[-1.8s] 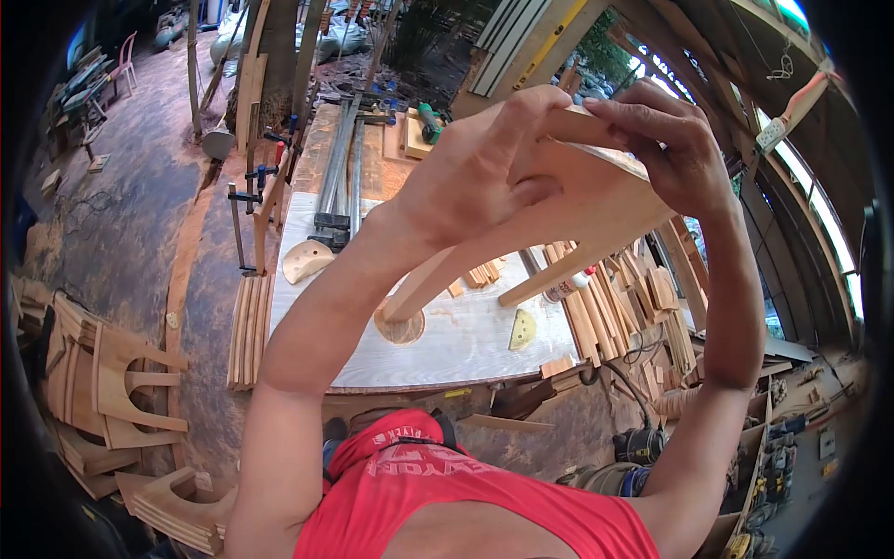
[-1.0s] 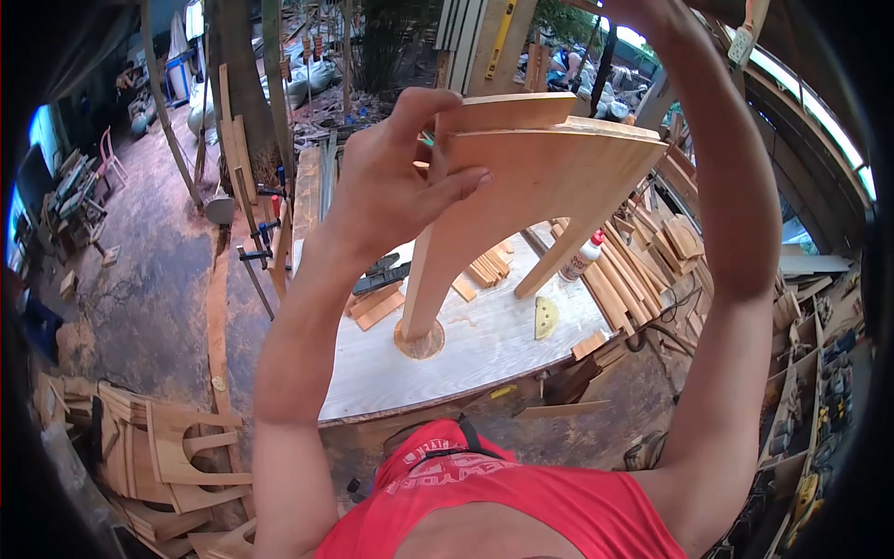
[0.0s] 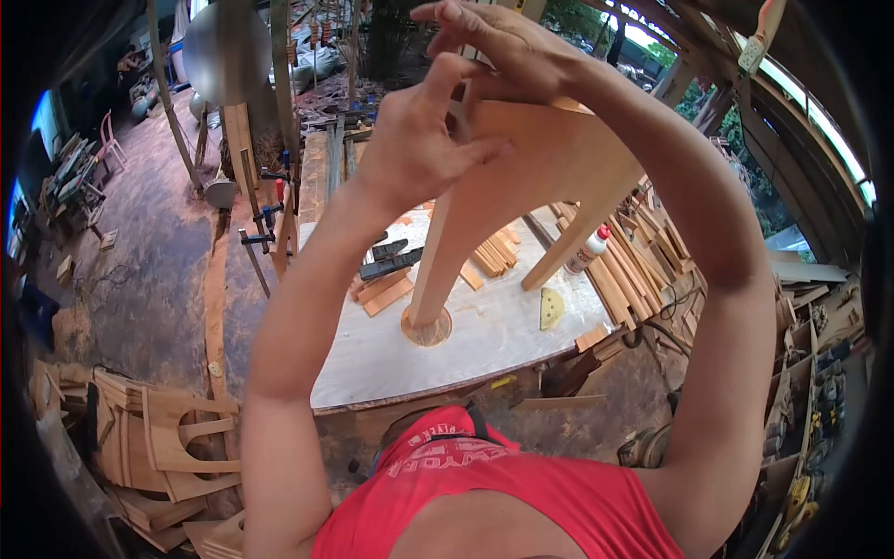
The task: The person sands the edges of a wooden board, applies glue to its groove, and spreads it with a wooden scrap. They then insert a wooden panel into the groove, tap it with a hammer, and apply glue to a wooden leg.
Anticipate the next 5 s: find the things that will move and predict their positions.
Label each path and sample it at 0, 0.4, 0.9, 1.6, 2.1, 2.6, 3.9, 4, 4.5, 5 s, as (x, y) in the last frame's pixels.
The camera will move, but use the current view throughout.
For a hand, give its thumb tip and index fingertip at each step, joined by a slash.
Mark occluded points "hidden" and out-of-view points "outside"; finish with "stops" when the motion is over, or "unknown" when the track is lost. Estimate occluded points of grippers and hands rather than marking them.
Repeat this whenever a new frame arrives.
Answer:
short flat wooden strip: (496, 89) (468, 86) (432, 84) stops
short flat wooden strip: hidden (488, 264) (459, 274) (605, 97) (595, 97) (609, 103) (538, 89) (541, 89) hidden hidden
short flat wooden strip: hidden hidden hidden hidden hidden hidden hidden hidden (488, 251) (472, 265)
left hand: (498, 143)/(476, 73) (505, 139)/(469, 59) (515, 137)/(559, 45) (529, 146)/(550, 73) (527, 147)/(572, 68) (540, 147)/(586, 81) (537, 144)/(570, 74) (537, 143)/(573, 77) (538, 141)/(569, 80) (537, 142)/(561, 78)
right hand: (436, 13)/(437, 34) (549, 256)/(545, 248) (472, 287)/(475, 287) (635, 97)/(613, 76) (623, 104)/(605, 84) (632, 60)/(608, 52) (557, 47)/(523, 45) (561, 42)/(526, 42) (484, 273)/(489, 268) (482, 275)/(479, 271)

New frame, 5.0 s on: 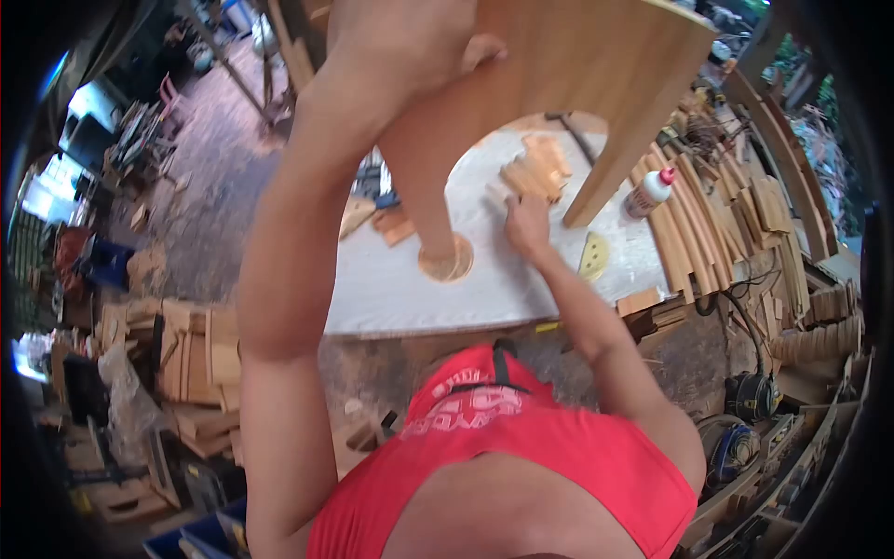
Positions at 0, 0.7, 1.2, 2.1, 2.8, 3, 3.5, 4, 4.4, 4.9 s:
short flat wooden strip: (503, 197) (677, 6) outside (673, 9) (672, 11) (679, 15) (678, 15) (692, 16) (684, 15) (692, 16)
left hand: (480, 43)/outside (482, 49)/outside (576, 45)/outside (640, 43)/outside (638, 50)/outside (650, 56)/outside (640, 47)/outside (629, 45)/outside (637, 42)/outside (643, 44)/outside
right hand: (512, 209)/(511, 204) (702, 9)/outside (694, 0)/outside outside outside (696, 10)/outside (702, 12)/(699, 5) unknown

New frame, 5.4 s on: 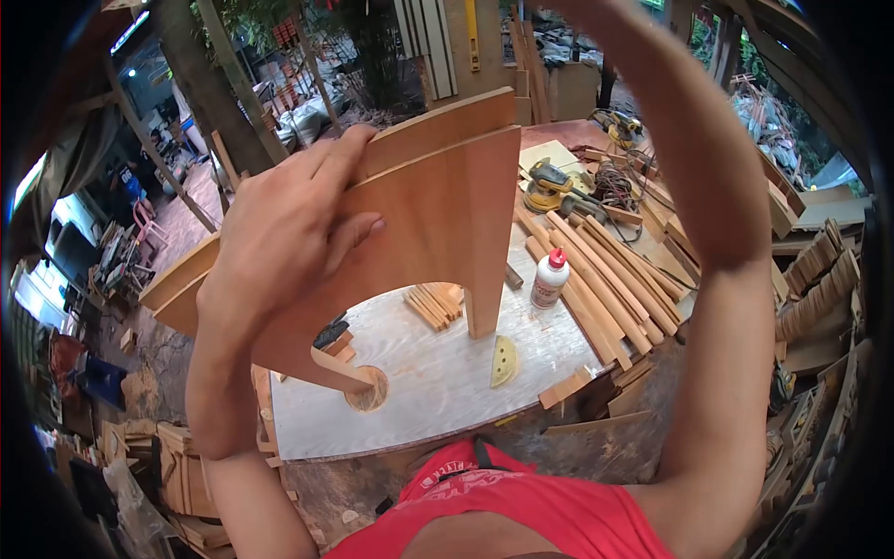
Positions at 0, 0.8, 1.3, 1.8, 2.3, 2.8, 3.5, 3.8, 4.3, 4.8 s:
hammer with wooden handle: (511, 277) (511, 277) (495, 258) (509, 259) (663, 282) (211, 429) (94, 427) (157, 429) (678, 265) (614, 244)
left hand: (364, 220)/(363, 131) (354, 199)/(355, 116) (352, 245)/(344, 138) (354, 245)/(360, 140) (375, 243)/(359, 159) (373, 225)/(365, 161) (380, 207)/(382, 149) unknown
right hand: (368, 22)/(380, 43) (388, 11)/(374, 49) (487, 259)/(492, 243) (489, 226)/(493, 211) (654, 272)/(702, 176) (61, 284)/(80, 289) (92, 305)/(108, 287) unknown

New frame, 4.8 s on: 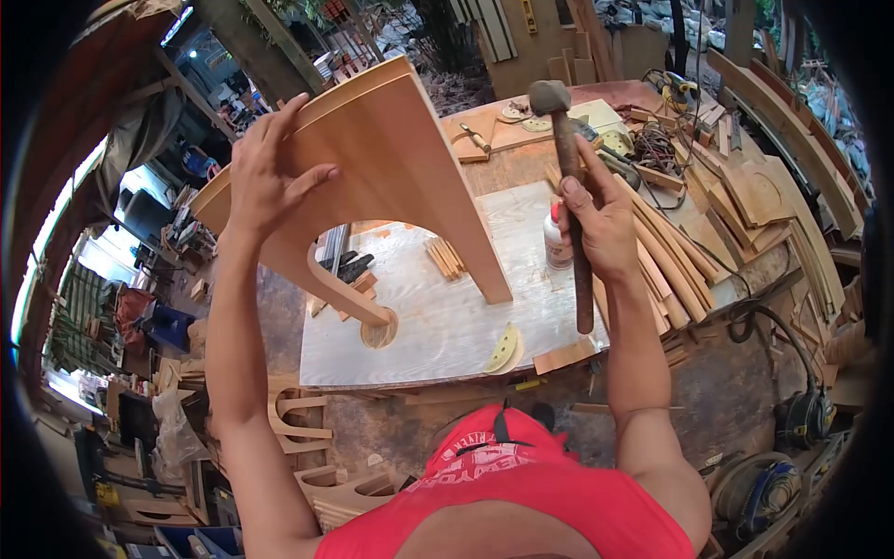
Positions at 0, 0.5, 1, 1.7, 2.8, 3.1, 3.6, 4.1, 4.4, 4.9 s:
hammer with wooden handle: (571, 189) (543, 182) (580, 78) (181, 243) (83, 232) (446, 176) (633, 310) (555, 39) (381, 29) outside
left hand: (336, 166)/(309, 97) (338, 169)/(308, 99) (230, 203)/(158, 204) (244, 240)/(250, 218) (251, 242)/(245, 213) (235, 228)/(161, 192) (357, 146)/(341, 79) stops
right hand: (561, 183)/(572, 141) (529, 171)/(543, 118) (486, 122)/(486, 19) (135, 268)/(148, 250) (93, 260)/(82, 241) (230, 270)/(185, 203) (621, 313)/(656, 279) (566, 78)/outside outside (418, 4)/outside

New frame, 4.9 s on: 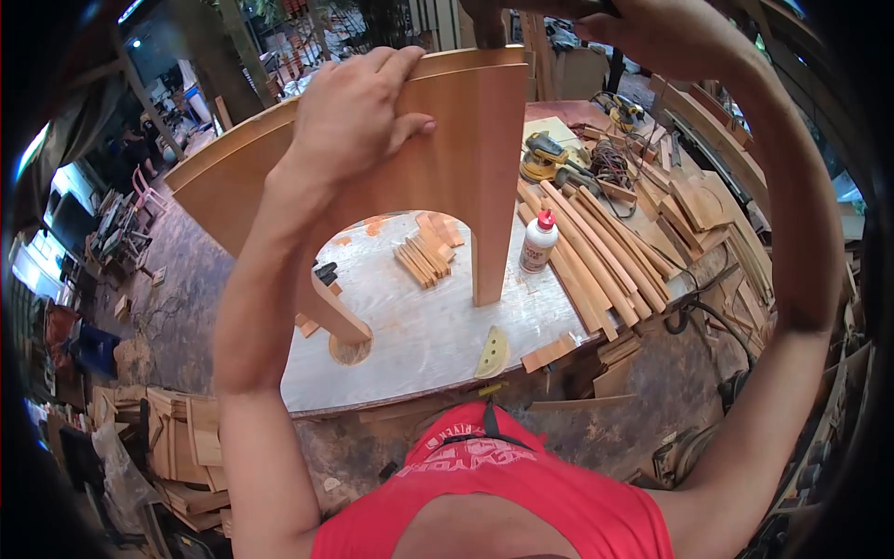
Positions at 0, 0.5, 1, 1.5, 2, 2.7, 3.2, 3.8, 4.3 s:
hammer with wooden handle: (552, 8) outside (380, 17) (264, 56) (189, 102) (122, 141) hidden hidden hidden
left hand: (425, 122)/(417, 49) (303, 183)/(258, 120) (295, 173)/(251, 98) (235, 203)/(196, 148) (222, 202)/(150, 162) (238, 226)/(240, 201) (234, 222)/(240, 200) (242, 230)/(242, 204) (238, 229)/(228, 192)
right hand: (599, 24)/outside outside (462, 25)/outside (283, 32)/(248, 5) (264, 73)/(228, 48) (143, 124)/(123, 107) (90, 193)/(92, 184) (93, 271)/(104, 243) unknown

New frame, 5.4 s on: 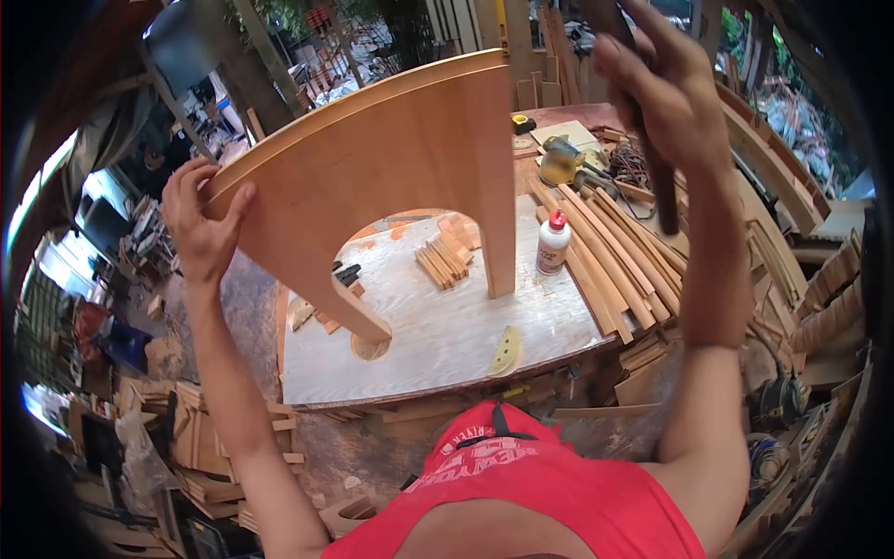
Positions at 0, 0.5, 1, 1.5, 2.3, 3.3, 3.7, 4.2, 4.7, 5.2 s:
hammer with wooden handle: (636, 98) (613, 234) (554, 312) (560, 319) stops
white glue bottle with red cap: (552, 243) (552, 243) (552, 243) (552, 243) (553, 238) (682, 418) (730, 388) (752, 408) (731, 377) (638, 409)
long curved grooved wooden rail: (583, 279) (583, 279) (583, 279) (583, 279) (583, 279) (583, 279) (583, 279) (582, 278) (540, 365) (386, 439)
left hand: (251, 186)/(218, 166) (383, 140)/(337, 104) (359, 145)/(336, 108) (343, 157)/(322, 85) (272, 199)/(219, 160) (594, 360)/(592, 371) (609, 329)/(584, 328) (605, 308)/(596, 310) (529, 425)/(508, 402) (378, 491)/(360, 463)
right hand: (588, 47)/outside (606, 232)/(611, 199) (553, 322)/(557, 297) (574, 303)/(580, 282) (571, 238)/(535, 239) (701, 423)/(677, 405) (742, 401)/(723, 378) (760, 415)/(756, 396) (748, 373)/(739, 356) (660, 412)/(659, 376)

